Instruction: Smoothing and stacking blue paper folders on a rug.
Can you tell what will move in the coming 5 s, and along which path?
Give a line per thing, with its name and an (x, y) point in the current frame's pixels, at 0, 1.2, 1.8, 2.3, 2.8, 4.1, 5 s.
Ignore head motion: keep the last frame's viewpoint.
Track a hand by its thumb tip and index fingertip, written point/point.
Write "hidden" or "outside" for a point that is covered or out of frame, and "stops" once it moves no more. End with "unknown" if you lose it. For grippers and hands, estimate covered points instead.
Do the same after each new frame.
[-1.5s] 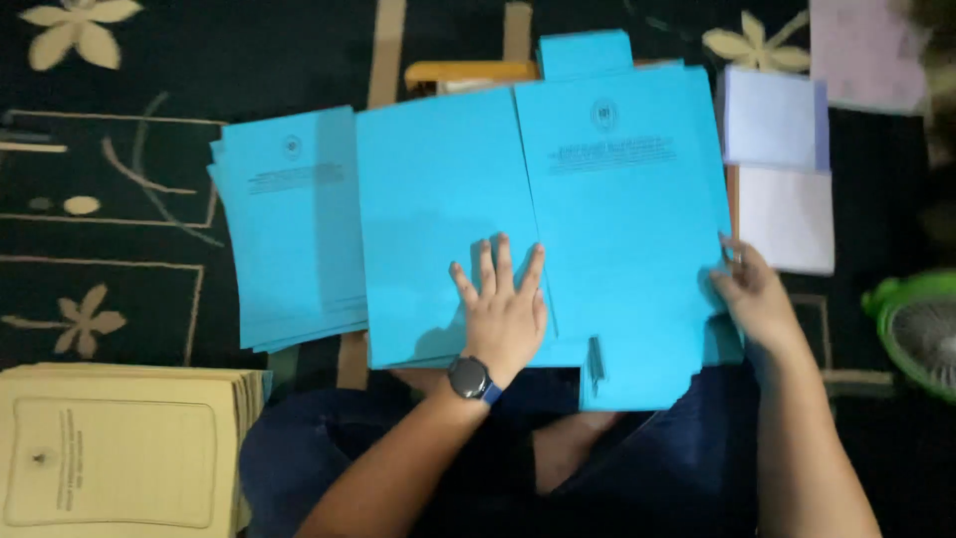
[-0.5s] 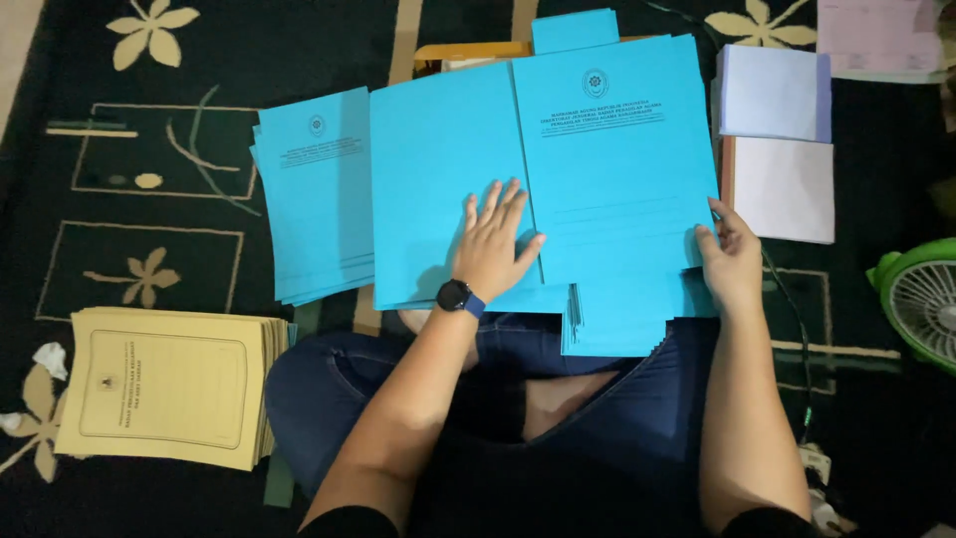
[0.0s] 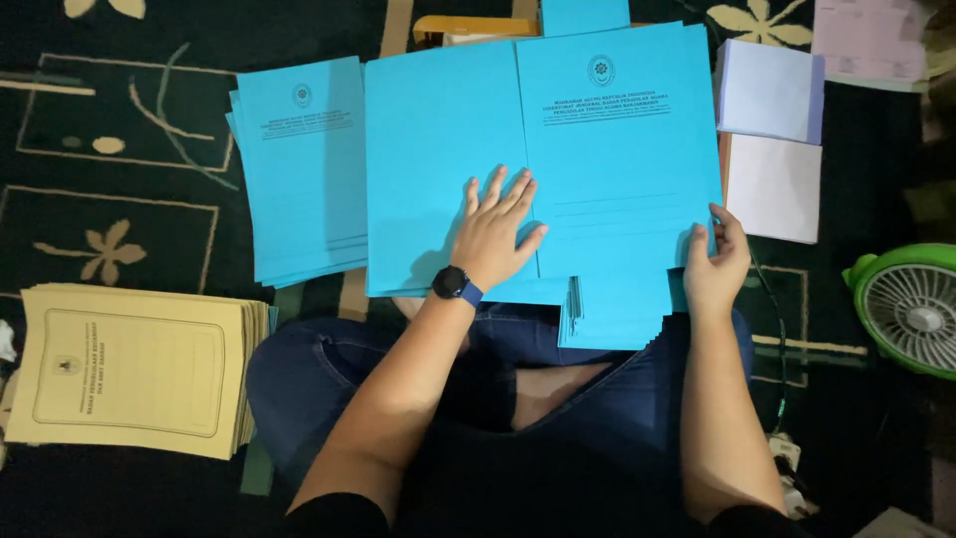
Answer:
blue paper folder: (620, 152) (583, 153) (540, 162) (539, 161) (535, 165) (551, 163) (535, 167)
left hand: (545, 227)/(535, 183) (530, 209)/(531, 185) (493, 145)/(490, 116) (492, 154)/(487, 115) (494, 155)/(488, 117) (499, 158)/(490, 117) (506, 159)/(493, 115)
right hand: (702, 228)/(711, 209) (549, 229)/(543, 199) (517, 240)/(524, 193) (497, 99)/(511, 55) (524, 206)/(532, 160) (612, 196)/(659, 166) (643, 76)/(668, 44)

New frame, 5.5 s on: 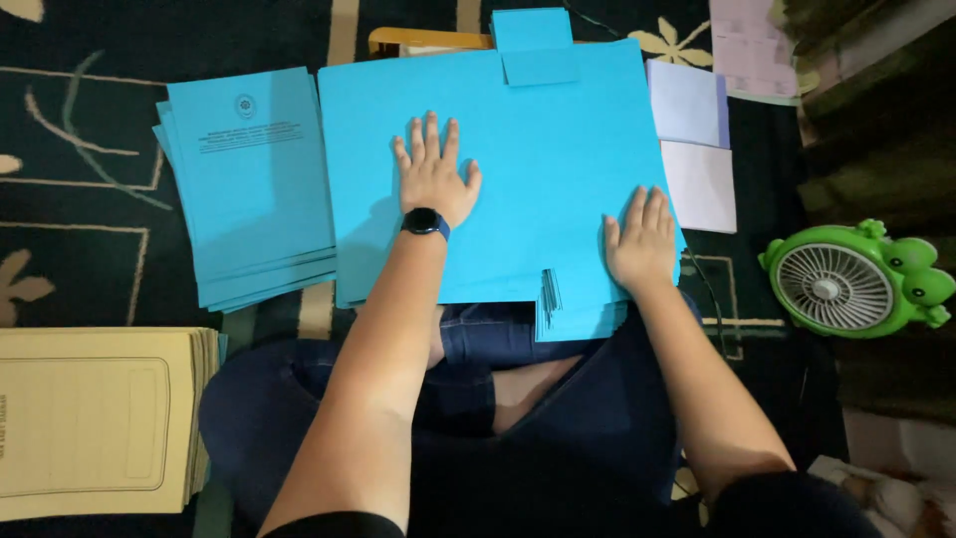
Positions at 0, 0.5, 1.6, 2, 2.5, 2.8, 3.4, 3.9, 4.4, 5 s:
left hand: (473, 164)/(452, 123) (480, 168)/(465, 128) (482, 161)/(462, 118) (479, 158)/(454, 117) (516, 247)/(504, 202) (506, 204)/(502, 169) (502, 87)/(482, 51) (518, 216)/(505, 176) (386, 257)/(391, 246) (217, 271)/(215, 269)
right hand: (608, 219)/(642, 193) (570, 160)/(633, 154) (544, 57)/(581, 28) (586, 171)/(637, 144) (589, 202)/(642, 179) (592, 202)/(643, 179) (593, 196)/(642, 168) (592, 204)/(643, 177) (595, 205)/(640, 183) (300, 269)/(299, 247)

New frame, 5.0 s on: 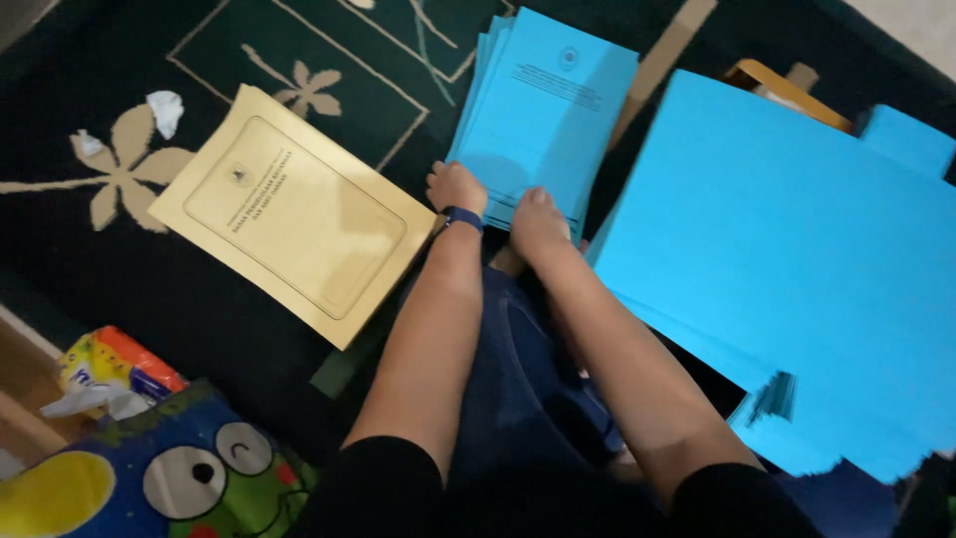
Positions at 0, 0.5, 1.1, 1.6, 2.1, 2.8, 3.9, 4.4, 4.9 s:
blue paper folder: (545, 117) (545, 115) (551, 116) (542, 113) (548, 109) (932, 183) (878, 281) (917, 292) (898, 271)
left hand: (464, 177)/(459, 174) (452, 172)/(449, 169) (467, 154)/(459, 151) (459, 145)/(452, 143) (461, 136)/(457, 130) (734, 282)/(732, 279) (796, 332)/(812, 271) (796, 334)/(815, 270) (791, 305)/(800, 269)
right hand: (520, 216)/(529, 197) (502, 231)/(530, 198) (511, 215)/(526, 200) (592, 264)/(581, 260) (683, 330)/(666, 314) outside (901, 382)/(932, 382) outside (850, 334)/(810, 301)

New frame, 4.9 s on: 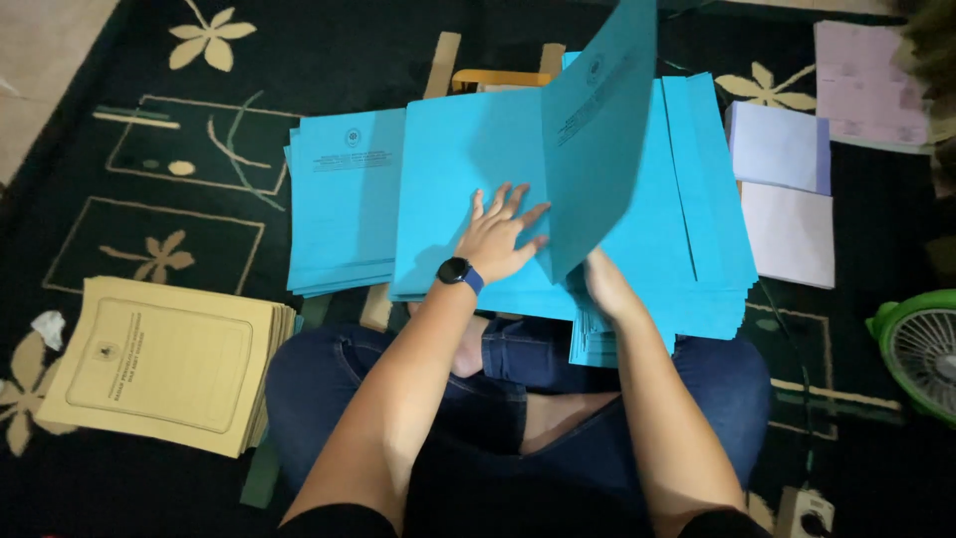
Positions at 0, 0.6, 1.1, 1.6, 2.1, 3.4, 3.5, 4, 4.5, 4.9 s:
blue paper folder: (605, 172) (549, 193) (547, 193) (554, 195) (547, 198) (558, 190) stops
left hand: (546, 238)/(548, 207) (363, 161)/(373, 142) (512, 202)/(511, 170) (500, 198)/(503, 168) (505, 201)/(503, 169) stops
right hand: (576, 239)/(554, 228) (534, 274)/(540, 225) (530, 261)/(539, 218) (507, 125)/(530, 95) (522, 250)/(541, 212) (560, 237)/(576, 214) (596, 247)/(613, 241) (602, 258)/(603, 260) (615, 218)/(645, 192) (638, 212)/(682, 189)

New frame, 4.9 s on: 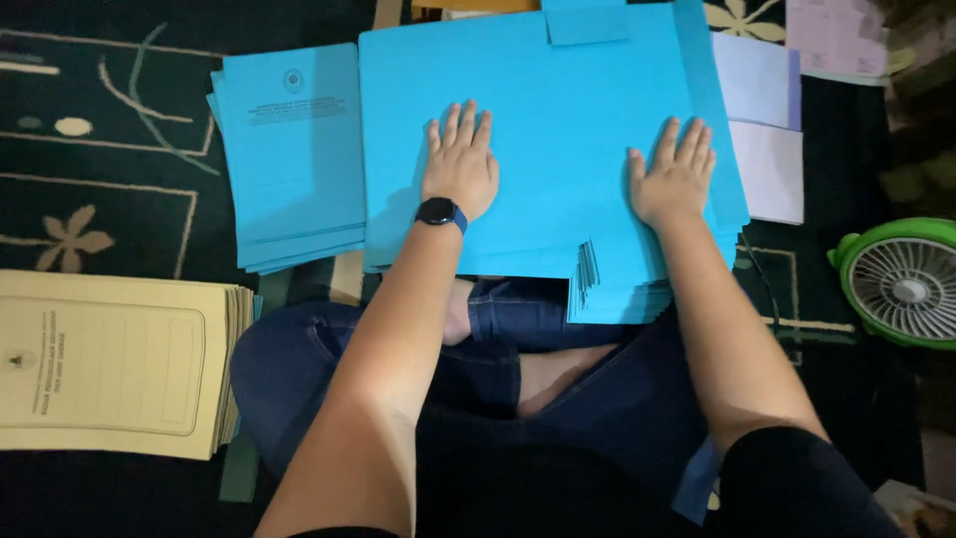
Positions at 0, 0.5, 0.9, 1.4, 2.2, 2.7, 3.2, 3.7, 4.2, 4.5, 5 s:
right hand: (632, 152)/(675, 124) (656, 145)/(697, 117) (635, 45)/(662, 13) (661, 116)/(685, 84) (651, 44)/(662, 16) (648, 78)/(672, 48) (551, 51)/(598, 17) (533, 44)/outside (638, 81)/(687, 53) (640, 191)/(689, 150) (614, 182)/(650, 143)

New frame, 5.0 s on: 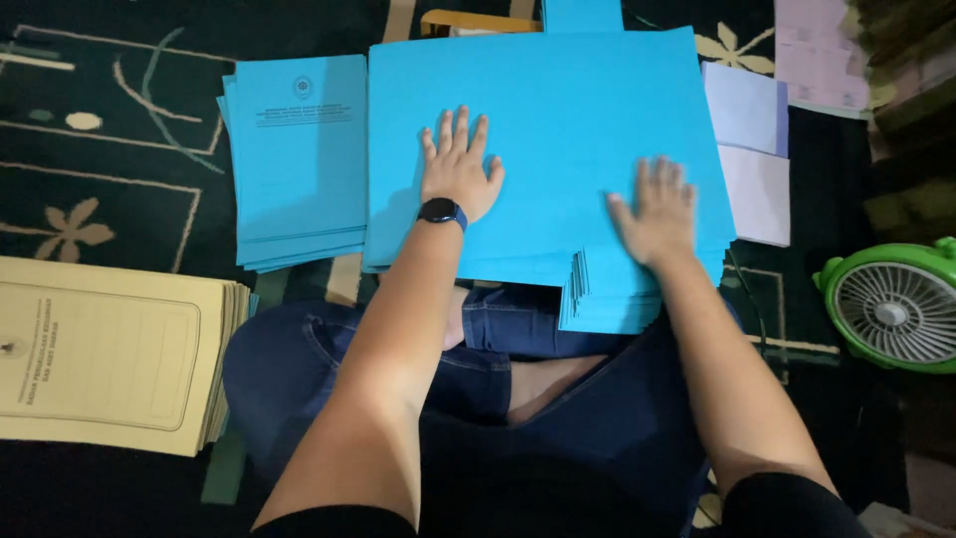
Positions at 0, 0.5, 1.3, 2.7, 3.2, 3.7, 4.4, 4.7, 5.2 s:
blue paper folder: (303, 146) (303, 146) (303, 146) (296, 138) (319, 82) (630, 138) (643, 142) stops
left hand: (495, 159)/(483, 120) (496, 161)/(482, 117) (455, 183)/(440, 151) (220, 203)/(225, 191) (199, 153)/(212, 160) (532, 176)/(535, 164) (567, 218)/(553, 155) (567, 223)/(559, 162) (566, 226)/(558, 163)
right hand: (607, 197)/(642, 162) (631, 88)/(665, 63) (606, 201)/(656, 172) (301, 226)/(345, 211) (402, 132)/(451, 102) (698, 208)/(722, 180) (700, 208)/(723, 189) (700, 209)/(722, 190) (699, 209)/(717, 201)

